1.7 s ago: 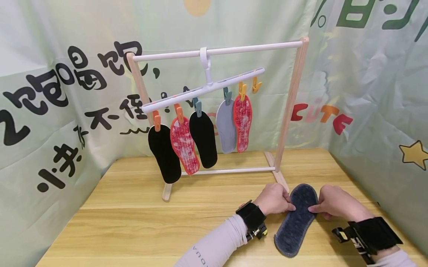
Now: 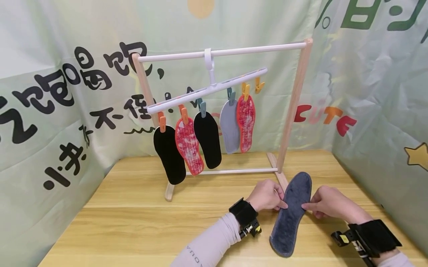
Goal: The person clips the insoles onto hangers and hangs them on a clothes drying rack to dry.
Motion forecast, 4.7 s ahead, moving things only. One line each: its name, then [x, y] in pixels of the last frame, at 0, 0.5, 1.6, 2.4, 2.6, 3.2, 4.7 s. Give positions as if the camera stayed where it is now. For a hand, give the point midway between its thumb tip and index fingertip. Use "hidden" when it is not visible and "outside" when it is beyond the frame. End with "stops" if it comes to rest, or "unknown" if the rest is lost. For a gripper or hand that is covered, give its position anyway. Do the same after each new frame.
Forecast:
dark blue-gray insole: [292, 214] [285, 204] [273, 179] [267, 164] [266, 159] [265, 150] [262, 146]
left hand: [289, 205] [282, 197] [270, 175] [265, 162] [264, 159] [263, 151] [259, 147]
right hand: [313, 213] [306, 201] [290, 169] [281, 154] [280, 150] [275, 129] [268, 82]

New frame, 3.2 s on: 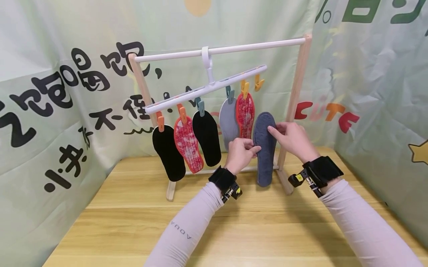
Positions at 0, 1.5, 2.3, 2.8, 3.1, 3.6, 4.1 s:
right hand: [275, 127] [267, 79] [268, 89] [270, 90] [270, 91] stops

